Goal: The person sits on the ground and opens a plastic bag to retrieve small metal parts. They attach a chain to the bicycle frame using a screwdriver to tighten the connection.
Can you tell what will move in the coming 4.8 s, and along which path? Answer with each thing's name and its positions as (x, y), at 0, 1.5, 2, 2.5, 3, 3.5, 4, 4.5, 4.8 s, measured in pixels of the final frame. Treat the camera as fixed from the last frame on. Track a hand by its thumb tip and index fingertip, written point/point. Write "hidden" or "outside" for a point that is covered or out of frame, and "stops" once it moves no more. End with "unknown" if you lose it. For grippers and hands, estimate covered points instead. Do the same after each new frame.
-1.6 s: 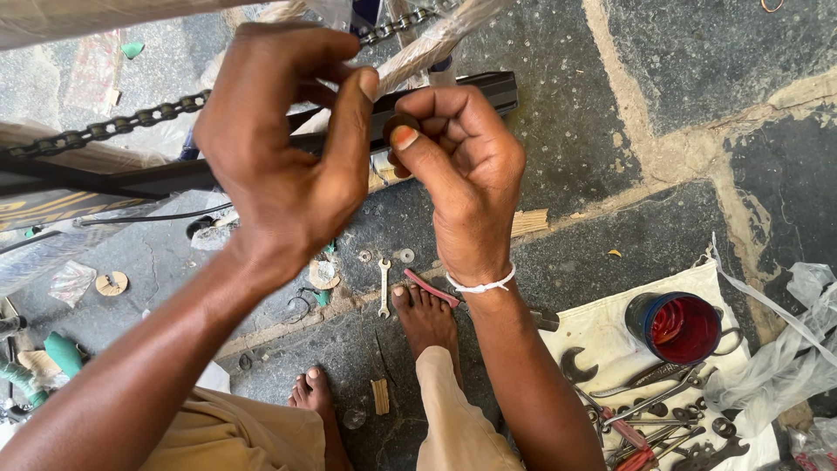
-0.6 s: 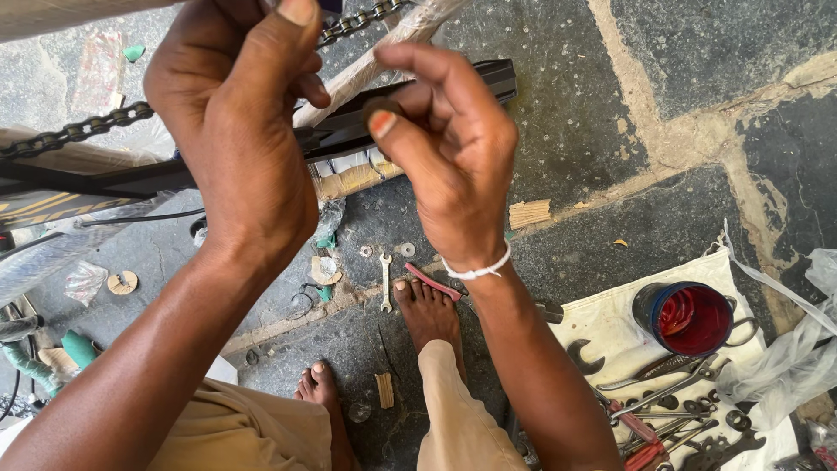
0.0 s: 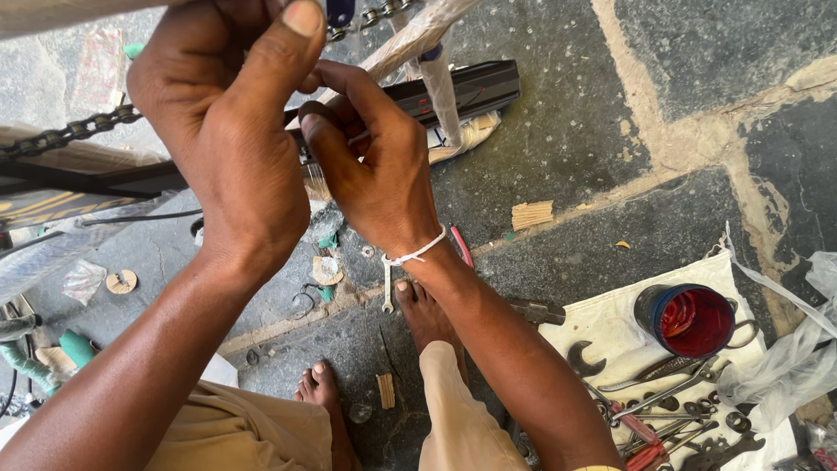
black chain guard with gold lettering: (72, 190) (70, 178) outside outside outside outside outside (22, 191) (33, 193)
dark round washer: (311, 113) (361, 169) (389, 123) (389, 101) (374, 116) (372, 115) (375, 117) (376, 123) (376, 126)
short silver screw: hidden (361, 166) (390, 114) (389, 106) (385, 120) (379, 120) (384, 122) (384, 140) (389, 163)
left hand: (291, 10)/(299, 43) (210, 165)/(207, 146) (280, 135)/(285, 117) (350, 199)/(375, 211) (350, 133)/(380, 92) (336, 127)/(346, 113) (337, 126)/(372, 96) (337, 173)/(334, 148) (329, 199)/(346, 147)
right hand: (315, 116)/(307, 73) (368, 175)/(373, 160) (394, 131)/(406, 121) (381, 113)/(446, 49) (389, 121)/(437, 74) (379, 127)/(424, 78) (384, 124)/(442, 81) (392, 158)/(446, 122) (398, 172)/(447, 153)

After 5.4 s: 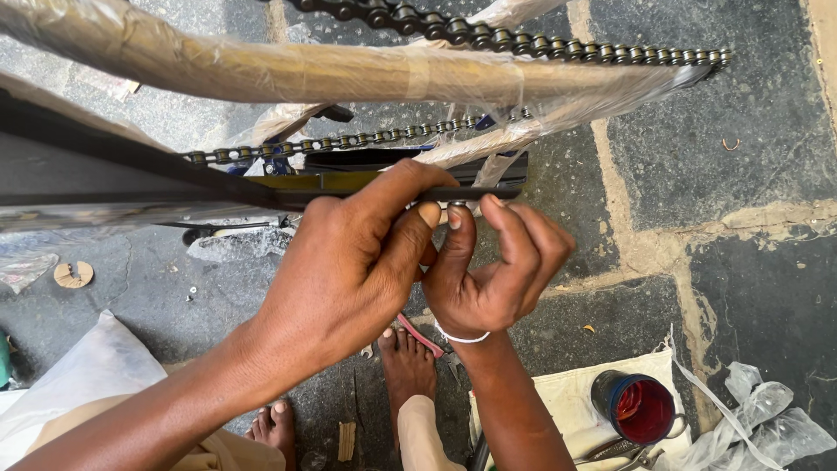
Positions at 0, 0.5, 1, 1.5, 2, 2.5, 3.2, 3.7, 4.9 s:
black chain guard with gold lettering: (98, 177) (126, 165) (182, 172) (182, 172) (182, 172) (182, 172) (182, 172) hidden hidden
translucent plastic parts bag: (92, 366) (92, 366) (92, 366) (92, 366) (92, 366) (124, 340) (149, 318) (208, 352) (348, 385)
left hand: (430, 208)/(449, 192) (416, 180)/(422, 130) (434, 280)/(427, 272) (401, 303)/(402, 288) (374, 302)/(390, 262) (79, 455)/(13, 435) (113, 319)/(98, 343) (87, 380)/(103, 355) (299, 382)/(312, 349)
right hand: (459, 210)/(485, 204) (435, 202)/(449, 195) (453, 267)/(448, 246) (422, 288)/(413, 277) (441, 348)/(437, 339) (528, 375)/(528, 370) (741, 390)/(722, 361) (306, 426)/(309, 394) (345, 447)/(340, 435)

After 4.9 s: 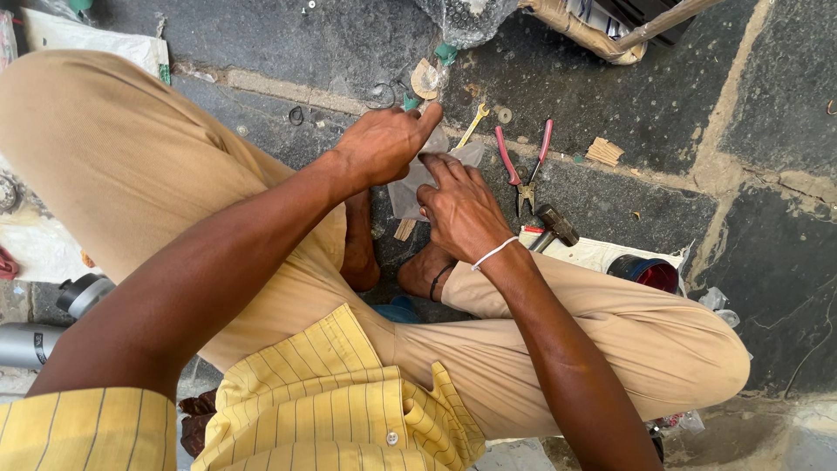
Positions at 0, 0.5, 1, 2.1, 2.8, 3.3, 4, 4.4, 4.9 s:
translucent plastic parts bag: (425, 177) (435, 183) (435, 170) (436, 157) (433, 164) (440, 183) outside stops
left hand: (396, 149)/(422, 121) (414, 130)/(423, 116) (398, 131)/(424, 114) (397, 181)/(433, 129) (396, 189)/(430, 143) (409, 162)/(428, 133) (492, 165)/(499, 150) (502, 138)/(503, 141) (509, 150)/(510, 149)
right hand: (434, 214)/(432, 204) (460, 212)/(461, 205) (446, 207)/(446, 196) (421, 178)/(431, 177) (412, 168)/(436, 156) (475, 190)/(479, 183) (504, 184)/(516, 164) (501, 176)/(502, 169) (500, 174)/(497, 172)

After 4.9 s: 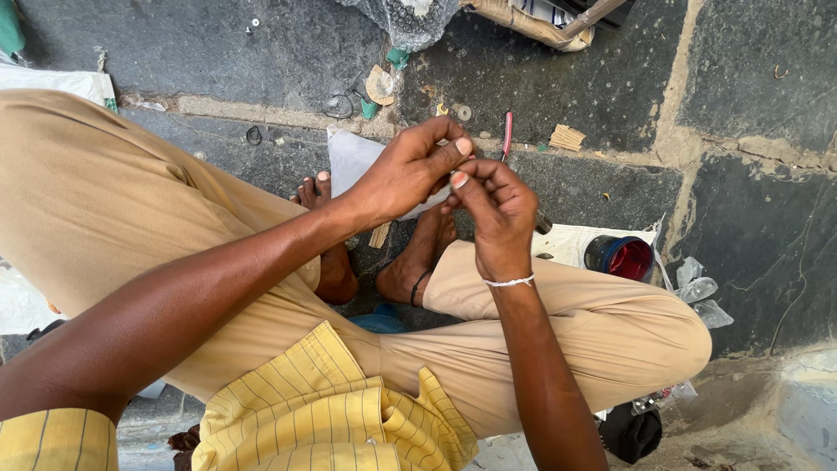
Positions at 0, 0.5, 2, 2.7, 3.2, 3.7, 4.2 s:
long silver screw: (451, 168) (448, 167) (623, 146) hidden hidden hidden hidden
left hand: (464, 148)/(466, 146) (456, 136)/(453, 171) (99, 54)/(106, 60) outside outside (431, 14)/(427, 24) (496, 43)/(497, 56)
right hand: (458, 173)/(456, 171) (456, 171)/(453, 166) (632, 154)/(637, 145) (479, 169)/(482, 165) (439, 107)/(430, 85) (428, 97)/(432, 98) (527, 68)/(528, 52)

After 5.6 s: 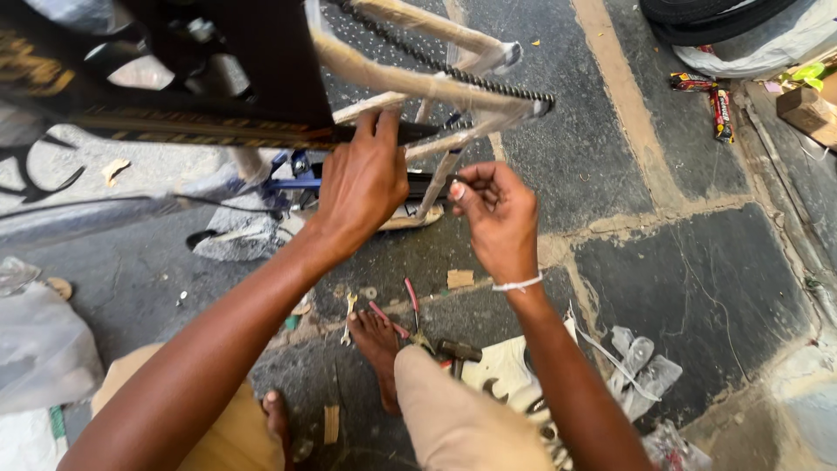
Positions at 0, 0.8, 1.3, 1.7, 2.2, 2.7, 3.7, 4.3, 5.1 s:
black chain guard with gold lettering: (196, 79) (265, 112) (266, 120) (276, 132) (283, 149) (286, 149) (289, 148) (287, 147) (313, 142)
dark round washer: (456, 181) (446, 151) (455, 143) (466, 132) (462, 132) (466, 131) (463, 129) (452, 125) hidden
long silver screw: hidden (447, 146) (456, 143) (467, 134) (463, 135) (468, 133) (465, 130) hidden hidden
left hand: (391, 152)/(388, 110) (416, 144)/(418, 127) (421, 139)/(425, 121) (433, 131)/(429, 111) (455, 132)/(437, 102) (459, 135)/(439, 99) (455, 132)/(433, 92) (461, 134)/(431, 98) (412, 162)/(419, 137)
right hand: (452, 185)/(458, 174) (443, 160)/(453, 153) (458, 146)/(473, 146) (469, 138)/(476, 139) (465, 140)/(472, 144) (464, 139)/(471, 143) (460, 135)/(467, 141) (472, 133)/(475, 145) (496, 245)/(492, 248)

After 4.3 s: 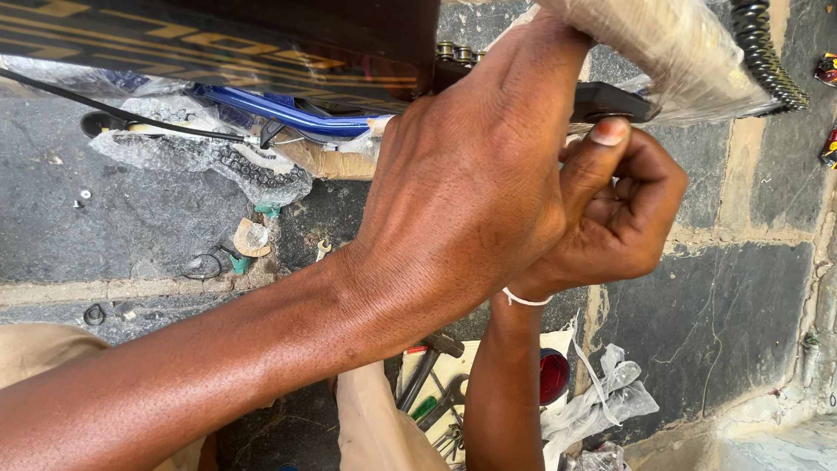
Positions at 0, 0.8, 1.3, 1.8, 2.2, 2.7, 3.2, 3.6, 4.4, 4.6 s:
black chain guard with gold lettering: (229, 47) (284, 67) outside outside outside outside outside outside outside outside
long silver screw: hidden hidden hidden hidden hidden (562, 90) (570, 95) (570, 95) (581, 96) (584, 97)
pink-handled screwdriver: hidden hidden outside outside outside (644, 427) (666, 413) (689, 425) (644, 435) (645, 432)
left hand: (616, 141)/(594, 35) (490, 159)/(532, 126) (532, 302)/(554, 323) (436, 119)/(450, 49) (523, 90)/outside (558, 95)/(578, 44) (561, 98)/(582, 37) (551, 97)/(573, 47) (549, 101)/(592, 48) (563, 103)/(599, 52)
right hand: (621, 130)/(607, 144) (542, 267)/(533, 264) (363, 382)/(370, 379) (460, 452)/(479, 430) outside (606, 437)/(645, 406) (628, 426)/(679, 405) (652, 411)/(605, 394) (630, 409)/(593, 386) (612, 394)/(602, 371)

